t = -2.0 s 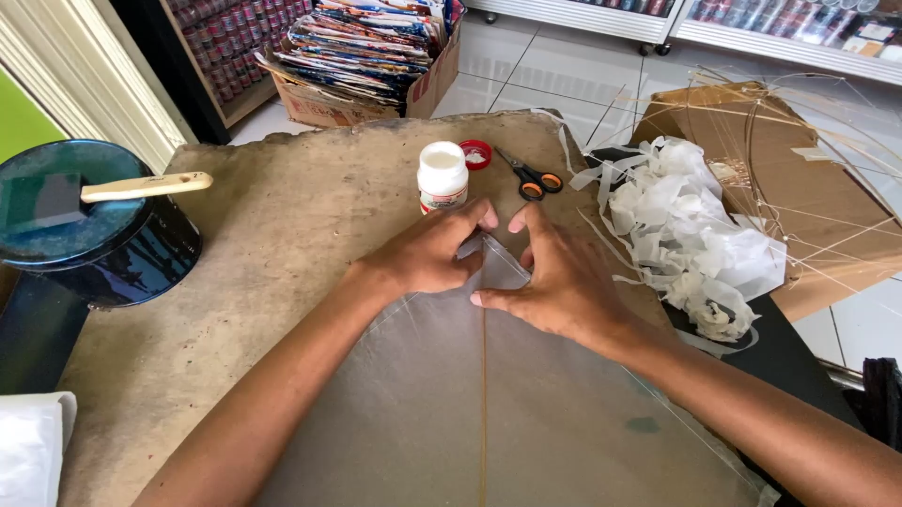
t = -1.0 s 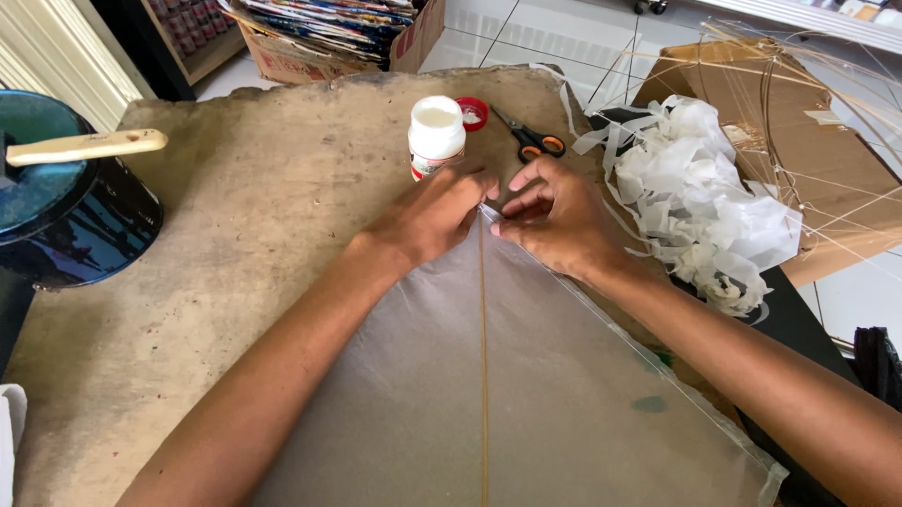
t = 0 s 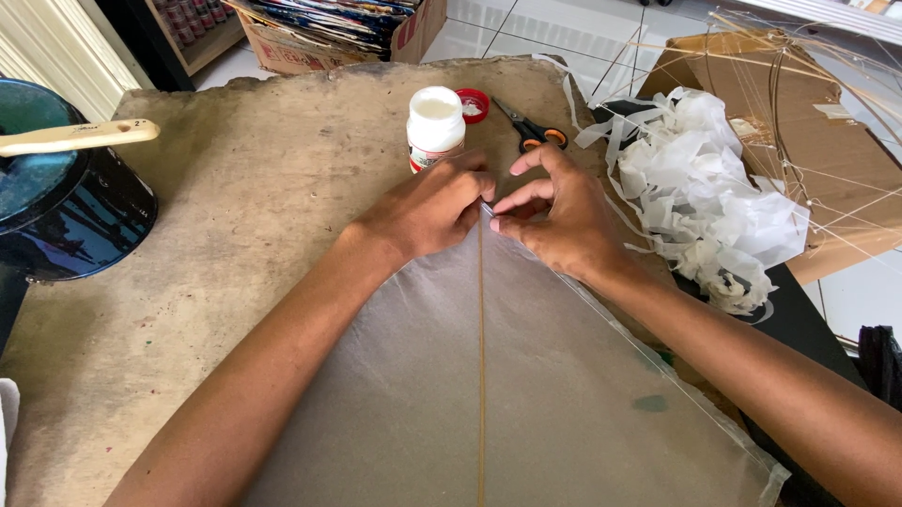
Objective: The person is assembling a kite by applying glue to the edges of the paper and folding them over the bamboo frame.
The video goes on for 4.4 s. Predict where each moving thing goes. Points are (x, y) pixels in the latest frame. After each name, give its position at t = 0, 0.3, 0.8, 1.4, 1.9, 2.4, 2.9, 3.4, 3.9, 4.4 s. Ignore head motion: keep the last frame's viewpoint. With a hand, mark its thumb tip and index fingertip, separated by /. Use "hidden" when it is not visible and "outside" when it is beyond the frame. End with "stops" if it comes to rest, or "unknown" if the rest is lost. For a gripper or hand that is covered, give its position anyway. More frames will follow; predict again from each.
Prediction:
left hand: (474, 207)/(478, 214) (474, 206)/(476, 214) (469, 208)/(474, 213) (473, 210)/(474, 217) (476, 217)/(475, 222) (475, 215)/(471, 219) (477, 219)/(479, 226) (466, 227)/(470, 233) (472, 229)/(474, 221) (479, 228)/(475, 219)
right hand: (498, 227)/(507, 174) (499, 229)/(508, 176) (504, 227)/(508, 176) (502, 225)/(507, 175) (505, 224)/(511, 173) (506, 224)/(511, 172) (505, 225)/(509, 171) (506, 244)/(499, 172) stops

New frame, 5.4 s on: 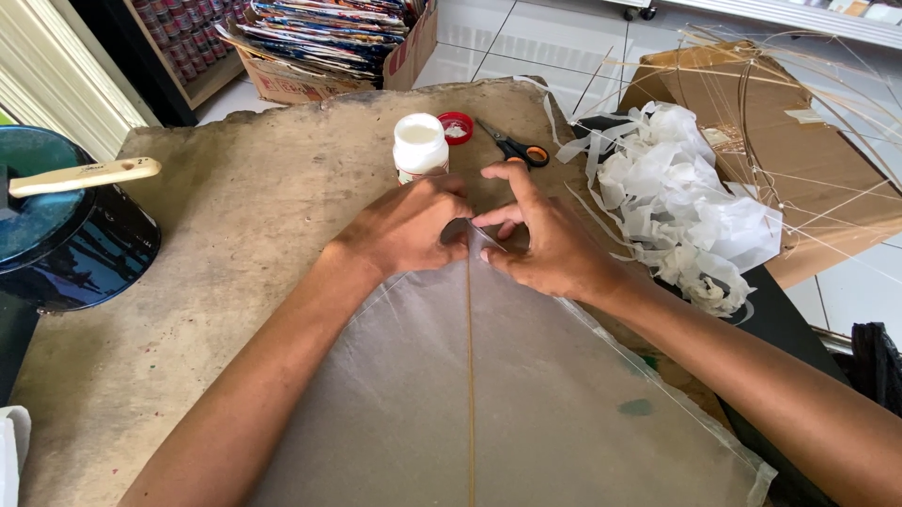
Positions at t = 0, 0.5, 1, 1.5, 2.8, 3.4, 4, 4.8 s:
left hand: (463, 245)/(465, 232) (463, 244)/(460, 243) (471, 241)/(464, 248) (477, 242)/(466, 248) (465, 253)/(462, 258) (469, 253)/(471, 256) (496, 272)/(494, 275) (509, 271)/(506, 278)
right hand: (488, 254)/(481, 176) (494, 257)/(488, 172) (511, 263)/(510, 193) (509, 262)/(502, 197) (522, 263)/(488, 202) (552, 294)/(502, 217) (550, 293)/(540, 226) (541, 294)/(541, 238)

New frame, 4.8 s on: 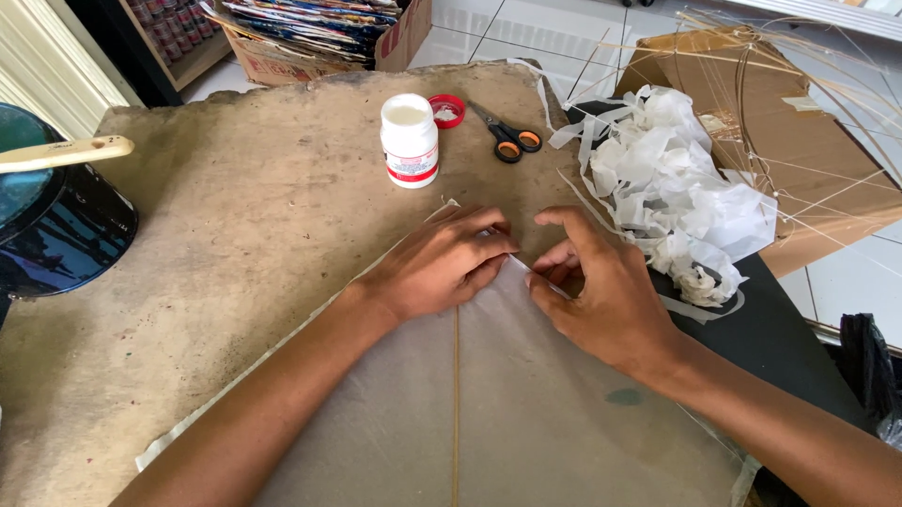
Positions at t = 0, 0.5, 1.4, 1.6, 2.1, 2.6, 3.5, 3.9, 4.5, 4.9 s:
white paper kite with bamboo frame: (457, 383) (457, 382) (455, 380) (455, 382) (457, 388) (458, 400) (459, 396) (458, 398) (461, 406) (459, 414)
left hand: (499, 257)/(496, 265) (500, 258)/(492, 270) (484, 256)/(498, 274) (482, 257)/(499, 274) (492, 266)/(497, 267) (559, 324)/(556, 292) (559, 318)/(566, 308) (561, 320)/(568, 308) (563, 322)/(574, 309) (555, 322)/(569, 308)
right hand: (531, 282)/(532, 223) (532, 281)/(530, 227) (557, 306)/(532, 235) (570, 322)/(523, 242) (578, 346)/(589, 256) (601, 350)/(610, 272) (616, 363)/(603, 277) (620, 354)/(599, 281) (621, 366)/(614, 293) (624, 370)/(621, 300)

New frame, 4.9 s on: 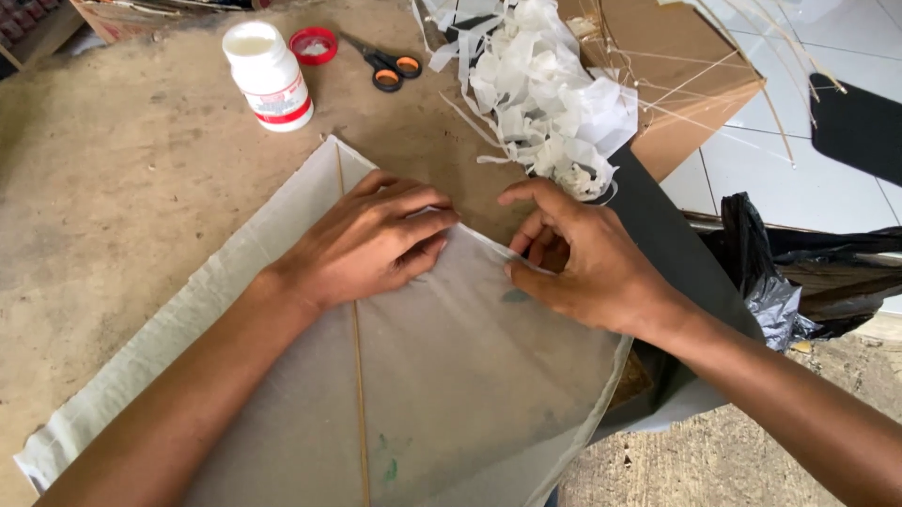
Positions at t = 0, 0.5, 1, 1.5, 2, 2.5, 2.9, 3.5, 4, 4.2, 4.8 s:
left hand: (443, 239)/(454, 223) (440, 238)/(453, 226) (441, 238)/(450, 227) (439, 237)/(448, 229) (438, 238)/(457, 224) (441, 240)/(454, 228) (440, 240)/(452, 228) (438, 240)/(447, 224) (427, 237)/(409, 210) (435, 238)/(437, 209) (517, 282)/(536, 257)
right hand: (508, 270)/(497, 205) (510, 269)/(496, 211) (506, 269)/(493, 221) (509, 267)/(495, 218) (510, 266)/(494, 219) (510, 270)/(492, 215) (514, 278)/(458, 220) (531, 280)/(495, 220) (532, 285)/(496, 214) (524, 286)/(501, 215) (544, 297)/(534, 218)

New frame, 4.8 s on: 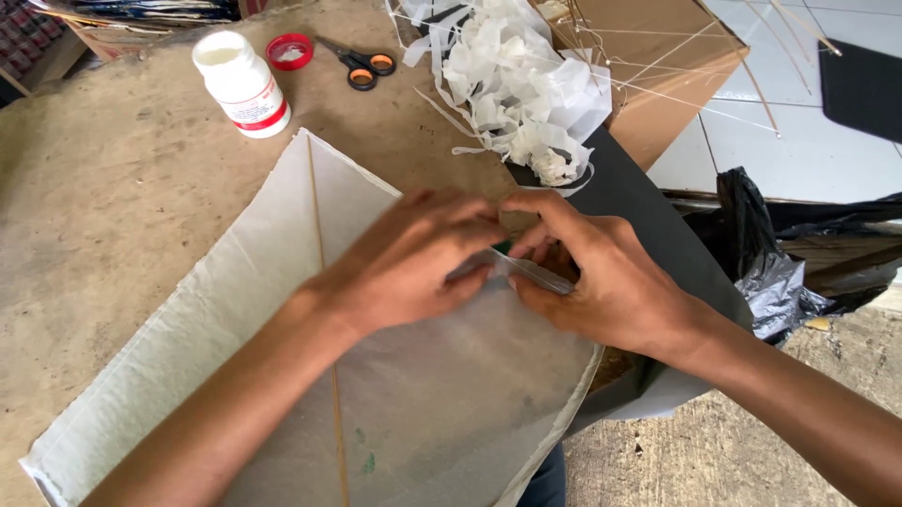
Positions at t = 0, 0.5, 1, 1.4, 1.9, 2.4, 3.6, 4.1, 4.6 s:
white paper kite with bamboo frame: (333, 345) (333, 346) (329, 352) (288, 354) (206, 363) (193, 377) (181, 367) stops
left hand: (490, 271)/(507, 245) (430, 255)/(434, 224) (374, 198)/(350, 188) (312, 195)/(298, 188) (191, 194)/(179, 188) (269, 213)/(258, 214) (291, 230)/(277, 197) (315, 216)/(315, 198) (315, 210)/(320, 198)
right hand: (516, 284)/(499, 206) (516, 283)/(501, 205) (517, 287)/(492, 214) (465, 264)/(438, 202) (377, 227)/(333, 162) (352, 238)/(315, 181) (358, 213)/(325, 161) (350, 212)/(315, 166) (340, 213)/(312, 165)

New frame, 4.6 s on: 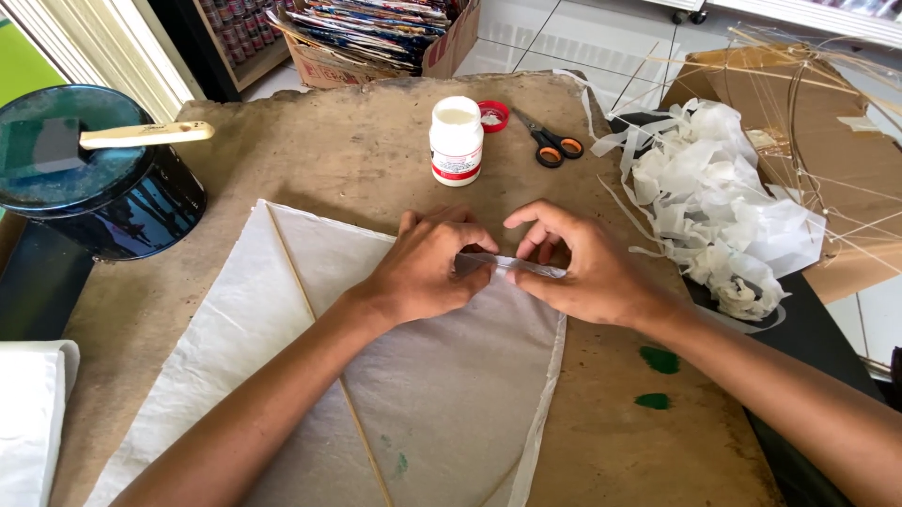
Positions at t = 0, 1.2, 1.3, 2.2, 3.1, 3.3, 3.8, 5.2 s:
left hand: (492, 267)/(496, 257) (477, 264)/(493, 262) (469, 263)/(487, 261) (451, 264)/(463, 262) (451, 265)/(461, 268) (454, 270)/(460, 270) (458, 274)/(461, 277) (457, 275)/(467, 271)
right hand: (514, 278)/(502, 227) (532, 280)/(509, 228) (534, 280)/(511, 230) (534, 278)/(506, 240) (536, 279)/(501, 242) (544, 281)/(501, 239) (551, 285)/(495, 239) (562, 299)/(522, 236)

